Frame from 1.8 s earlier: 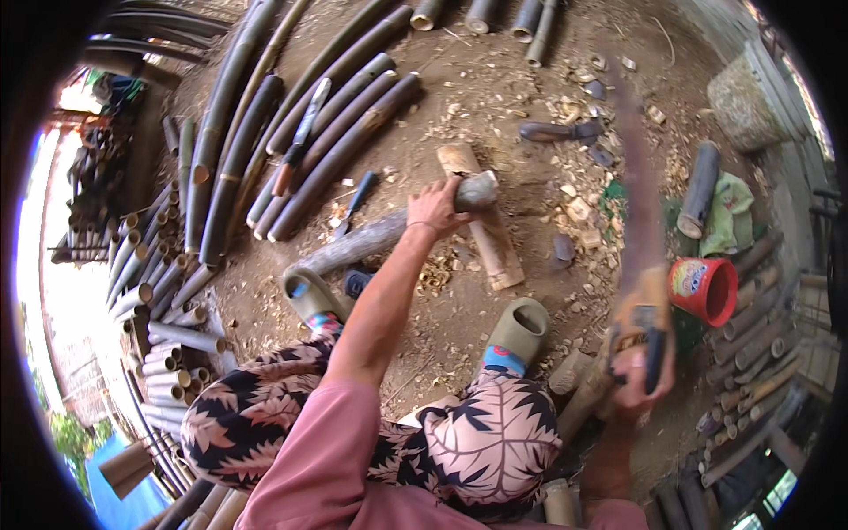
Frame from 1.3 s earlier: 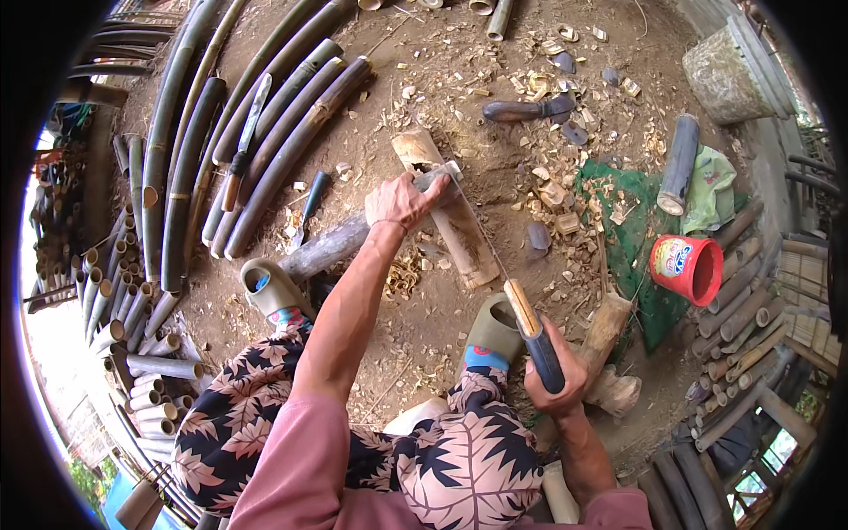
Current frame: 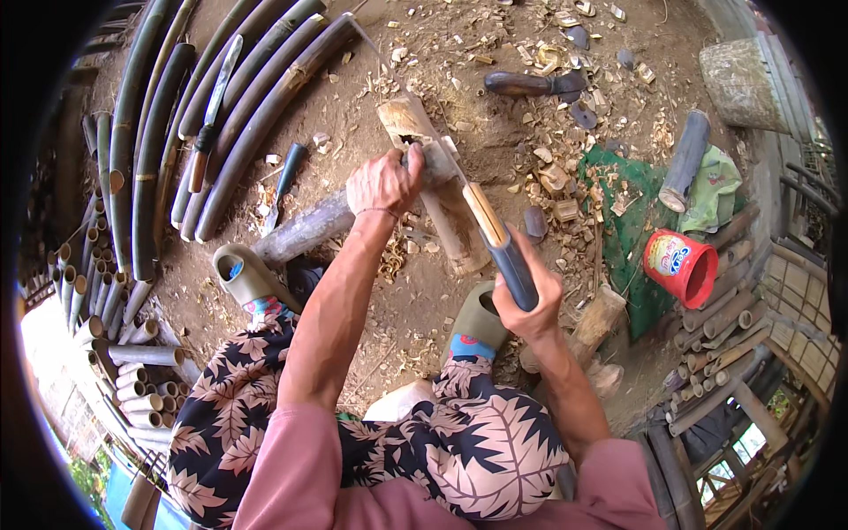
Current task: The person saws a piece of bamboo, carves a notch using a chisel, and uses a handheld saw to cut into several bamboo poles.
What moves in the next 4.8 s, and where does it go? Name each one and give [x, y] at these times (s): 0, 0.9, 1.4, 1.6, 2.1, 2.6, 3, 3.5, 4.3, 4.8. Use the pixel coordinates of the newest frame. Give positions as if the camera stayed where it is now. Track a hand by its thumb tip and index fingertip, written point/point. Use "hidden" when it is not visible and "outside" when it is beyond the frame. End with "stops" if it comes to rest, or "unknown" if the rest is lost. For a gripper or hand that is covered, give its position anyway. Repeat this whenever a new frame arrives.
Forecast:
thick grey bamboo section: [354, 204] [353, 208] [353, 207] [346, 206] [326, 202] [372, 156] [369, 197] [373, 201] [371, 196] [352, 207]
hand saw with orange and black handle: [457, 172] [463, 179] [513, 149] [686, 124] [627, 198] stops
long machete knife: [215, 109] [215, 109] [215, 109] [215, 109] [215, 109] [215, 109] [215, 109] [197, 117] [375, 174] [326, 217]
wooden log mallet: [587, 338] [587, 338] [587, 338] [587, 338] [587, 338] [587, 338] [587, 338] [583, 330] [579, 340] [623, 338]
short tan bamboo block with a hole: [440, 196] [440, 196] [440, 196] [440, 196] [440, 196] [472, 170] [468, 192] [475, 223] stops
left hand: [419, 147]/[400, 169] [416, 150]/[398, 169] [413, 151]/[396, 172] [399, 148]/[361, 132] [285, 198]/[293, 195] [352, 197]/[358, 142] [355, 228]/[362, 175] [198, 156]/[186, 154] [354, 225]/[331, 193] [301, 253]/[266, 257]
right hand: [500, 273]/[515, 226] [516, 282]/[524, 235] [555, 277]/[590, 215] [645, 223]/[689, 210] [470, 259]/[504, 219] [471, 244]/[510, 216] [482, 261]/[516, 230] [556, 360]/[593, 349] [540, 382]/[576, 377] [580, 392]/[611, 362]

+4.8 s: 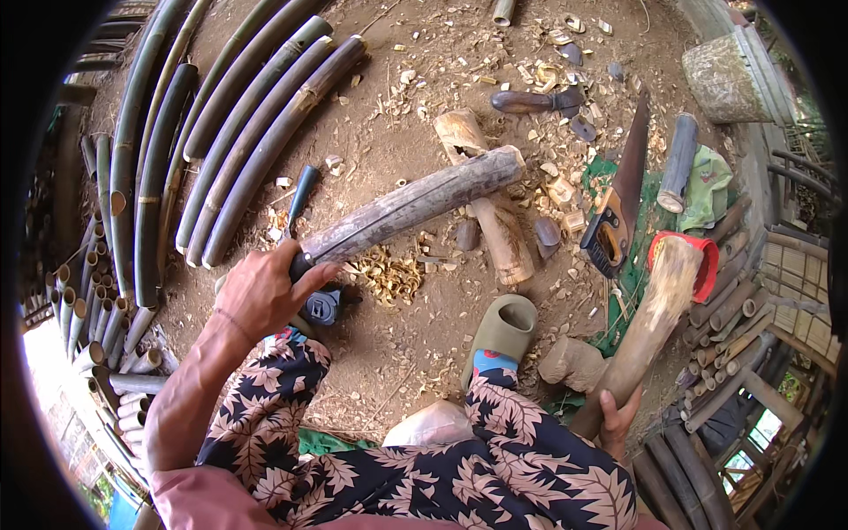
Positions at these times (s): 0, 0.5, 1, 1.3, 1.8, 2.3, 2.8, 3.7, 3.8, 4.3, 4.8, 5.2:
thick grey bamboo section: [384, 220] [384, 220] [384, 220] [382, 233] [375, 220] [377, 43] [367, 57] [386, 24] outside [405, 22] [419, 17] [414, 21]
long machete knife: [358, 231] [345, 243] [340, 240] [340, 233] [327, 205] [339, 223] [356, 241] [380, 222] [398, 228] [394, 222] [392, 227] [388, 229]
wooden log mallet: [641, 338] [608, 277] [485, 271] [500, 301] hidden hidden hidden hidden [353, 351] [342, 342] [354, 304] [358, 330]
left hand: [328, 269]/[289, 275] [319, 274]/[279, 280] [318, 265]/[275, 278] [326, 257]/[276, 276] [291, 259]/[238, 280] [360, 300]/[337, 307] [367, 303]/[350, 310] [385, 269]/[364, 281] [390, 262]/[372, 275] [385, 259]/[364, 270] [387, 260]/[370, 278] [383, 259]/[365, 280]
right hand: [604, 395]/[630, 363] [587, 349]/[605, 303] [485, 320]/[515, 259] [477, 305]/[501, 237] [531, 314]/[547, 223] unknown

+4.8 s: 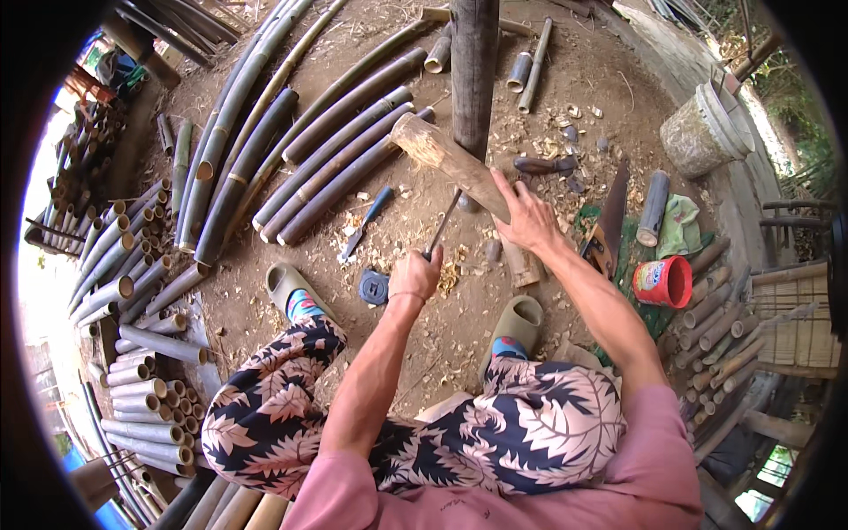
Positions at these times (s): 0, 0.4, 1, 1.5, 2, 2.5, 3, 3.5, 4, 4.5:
thick grey bamboo section: [473, 95] [471, 98] [468, 103] [470, 98] [471, 87] [472, 104] [467, 98] [466, 188] [435, 219] [448, 227]
long machete knife: [443, 224] [440, 225] [443, 215] [438, 220] [435, 219] [439, 215] [432, 218] [374, 215] [337, 245] [335, 269]
wooden log mallet: [464, 170] [467, 176] [534, 134] [483, 187] [494, 175] [559, 162] [494, 203] [585, 237] [507, 236] [511, 235]
left hand: [438, 242]/[419, 262] [435, 241]/[415, 264] [435, 242]/[415, 263] [439, 242]/[416, 263] [427, 242]/[407, 264] [431, 242]/[409, 262] [430, 242]/[408, 261] [366, 216]/[332, 215] [324, 261]/[302, 253] [324, 281]/[313, 274]
right hand: [496, 214]/[495, 161] [504, 219]/[504, 168] [510, 211]/[537, 162] [523, 239]/[527, 192] [520, 235]/[539, 189] [530, 230]/[567, 190] [526, 260]/[542, 213] [567, 269]/[605, 234] [502, 261]/[525, 222] [505, 264]/[527, 226]

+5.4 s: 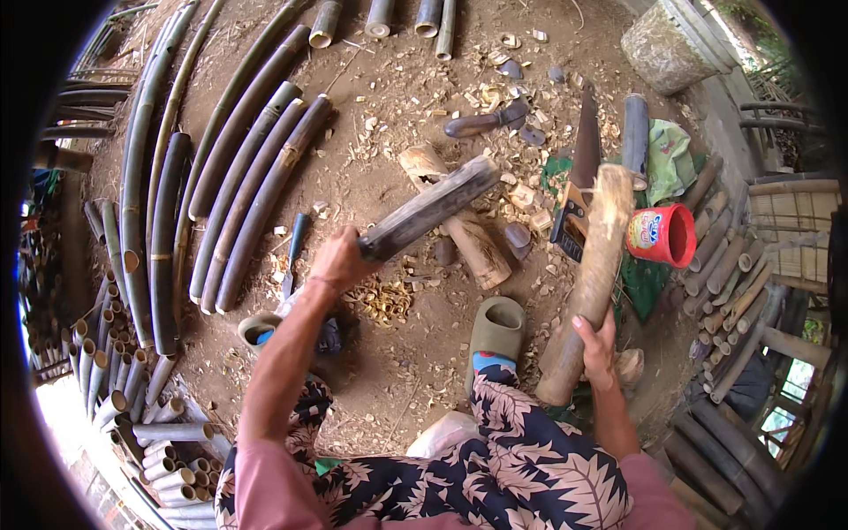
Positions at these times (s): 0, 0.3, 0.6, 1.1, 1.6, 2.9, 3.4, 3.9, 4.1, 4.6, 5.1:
thick grey bamboo section: [387, 240] [381, 240] [386, 238] [386, 238] [386, 238] [380, 243] [367, 255] [321, 92] [344, 96] [302, 69] [301, 78]
long machete knife: [398, 225] [378, 233] [361, 264] [368, 267] [372, 263] [389, 227] [371, 237] [285, 229] [313, 216] [333, 224] [355, 235]
wooden log mallet: [592, 285] [587, 289] [583, 284] [573, 280] [520, 260] [527, 232] [478, 253] hidden outside [278, 154] [363, 171]
left hand: [380, 263]/[355, 242] [363, 268]/[339, 257] [352, 291]/[326, 287] [356, 293]/[328, 293] [356, 285]/[322, 296] [377, 243]/[337, 271] [358, 260]/[312, 279] [305, 292]/[293, 307] [334, 277]/[323, 294] [352, 273]/[347, 298] [363, 263]/[357, 288]
right hand: [576, 318]/[589, 288] [575, 326]/[587, 297] [570, 330]/[582, 294] [561, 325]/[571, 292] [518, 321]/[547, 262] [500, 282]/[526, 232] [474, 306]/[493, 233] unknown

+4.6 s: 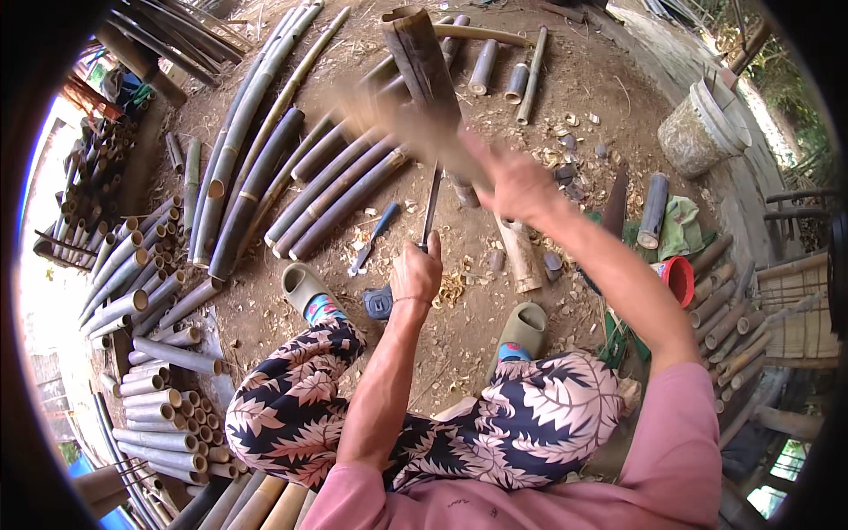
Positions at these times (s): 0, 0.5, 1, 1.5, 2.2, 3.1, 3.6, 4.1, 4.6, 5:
thick grey bamboo section: [435, 99] [426, 106] [417, 118] [417, 122] [423, 101] [430, 121] [418, 143] [412, 145] [414, 144] [425, 122]
long machete knife: [432, 205] [439, 224] [438, 240] [436, 243] [444, 216] [485, 249] [465, 245] [448, 244] [450, 239] [467, 244]
wooden log mallet: [431, 139] [463, 177] [456, 193] [506, 226] [508, 191] [561, 265] stops
left hand: [437, 241]/[421, 265] [441, 244]/[426, 266] [439, 253]/[423, 275] [443, 255]/[425, 277] [446, 250]/[426, 270] [460, 131]/[428, 115] [434, 126]/[413, 119] [417, 124]/[411, 124] [420, 123]/[419, 123] [445, 132]/[427, 117]
right hand: [478, 177]/[472, 116] [486, 193]/[464, 149] [493, 220]/[481, 174] [532, 253]/[530, 211] [535, 247]/[549, 205] [495, 292]/[511, 287] [476, 277]/[486, 271] [452, 269]/[460, 265] [465, 267]/[472, 261] [478, 277]/[492, 282]

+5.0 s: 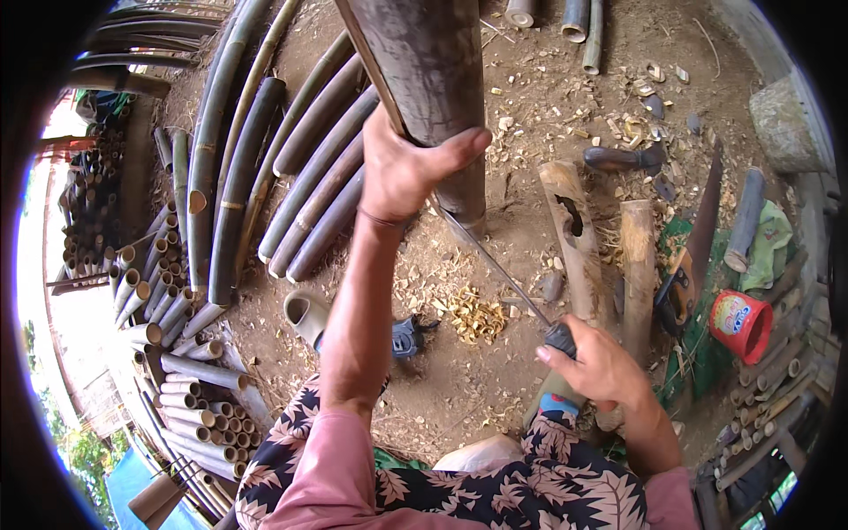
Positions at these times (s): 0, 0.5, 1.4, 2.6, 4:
thick grey bamboo section: [437, 99] [505, 104] [466, 245] [475, 269] [459, 280]
long machete knife: [517, 289] [525, 302] [618, 380] [693, 270] [701, 270]
thin bamboo strip: hidden hidden hidden [443, 137] [407, 157]
left hand: [478, 127]/[442, 84] [532, 227]/[489, 126] [495, 266]/[496, 211] [412, 212]/[358, 178] [465, 301]/[467, 249]
right hand: [527, 355]/[547, 345] [540, 348]/[552, 343] [625, 439]/[638, 416] [664, 344]/[680, 337] [671, 338]/[697, 333]

